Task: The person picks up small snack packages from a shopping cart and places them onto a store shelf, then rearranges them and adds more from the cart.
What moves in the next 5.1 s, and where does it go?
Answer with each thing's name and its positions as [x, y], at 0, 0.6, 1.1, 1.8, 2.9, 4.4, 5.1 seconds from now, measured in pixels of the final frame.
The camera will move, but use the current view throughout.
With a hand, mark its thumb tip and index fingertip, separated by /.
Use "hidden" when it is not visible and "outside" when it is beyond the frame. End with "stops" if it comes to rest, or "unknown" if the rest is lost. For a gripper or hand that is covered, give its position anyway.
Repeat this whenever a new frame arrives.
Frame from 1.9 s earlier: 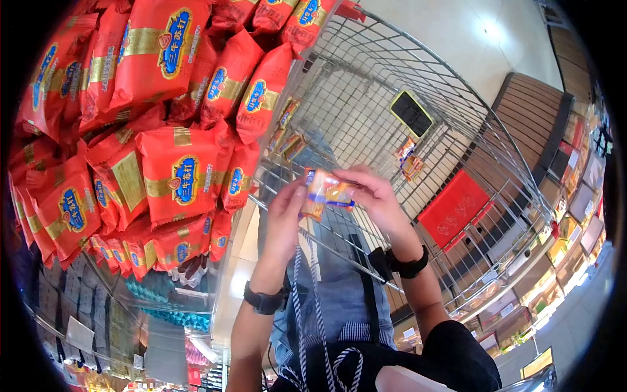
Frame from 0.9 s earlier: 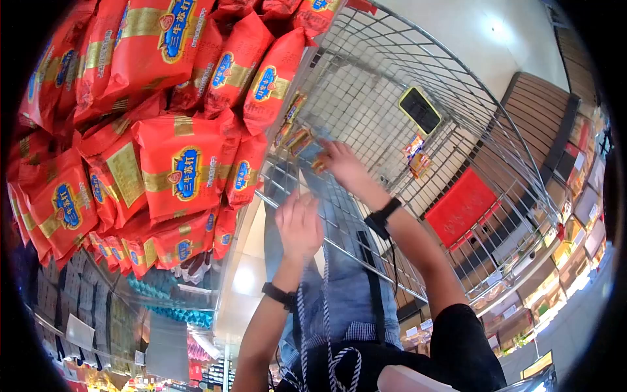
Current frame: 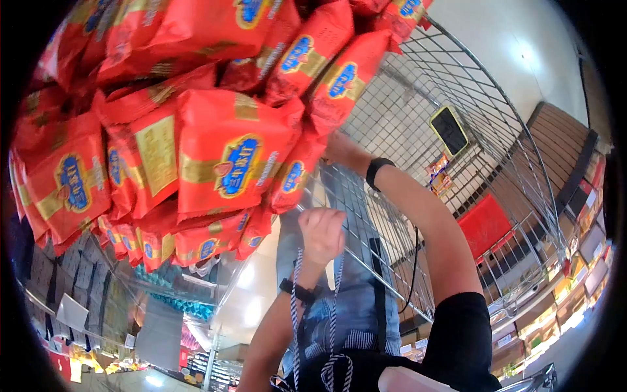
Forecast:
bunch of orange snack packets: [439, 174] [439, 174] [439, 174] [439, 174] [439, 174] [433, 180] [432, 187]
left hand: [337, 226]/[344, 213] [307, 286]/[304, 277] [167, 293]/[144, 296] [167, 290]/[143, 292] [169, 283]/[145, 290] [164, 280]/[143, 287] [163, 279]/[145, 289]
right hand: [323, 147]/[301, 138] [368, 218]/[333, 197] [151, 288]/[105, 281] [144, 229]/[134, 224] [222, 340]/[215, 338] [433, 173]/[444, 174] [426, 183]/[428, 177]

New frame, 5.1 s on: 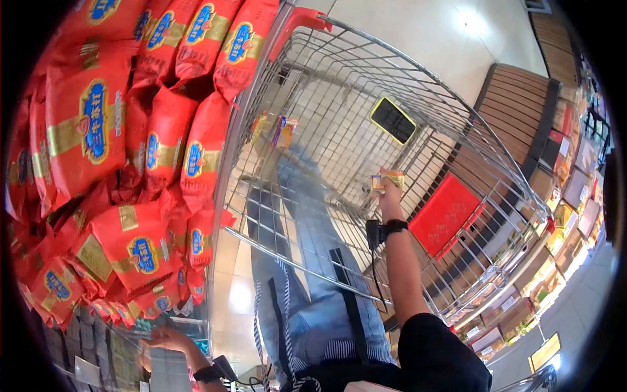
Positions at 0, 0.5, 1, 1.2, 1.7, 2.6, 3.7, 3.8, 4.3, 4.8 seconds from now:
bunch of orange snack packets: [388, 181] [351, 282] [367, 268] [348, 277] [337, 282] [291, 278] [250, 311] [251, 334] outside hidden
small orange snack packet: [284, 132] [284, 132] [284, 132] [284, 132] [284, 132] [284, 132] [268, 133] [271, 145] outside outside
left hand: [155, 325]/[142, 337] [324, 299]/[307, 267] [322, 270]/[304, 246] [337, 273]/[320, 239] [324, 272]/[321, 243] [300, 268]/[275, 231] [263, 306]/[228, 266] [257, 317]/[222, 276] outside outside
right hand: [381, 178]/[382, 171] [368, 268]/[356, 249] [363, 257]/[362, 230] [351, 260]/[350, 238] [335, 264]/[328, 245] [315, 274]/[302, 248] [261, 130]/[267, 130] [264, 143]/[266, 139] outside unknown

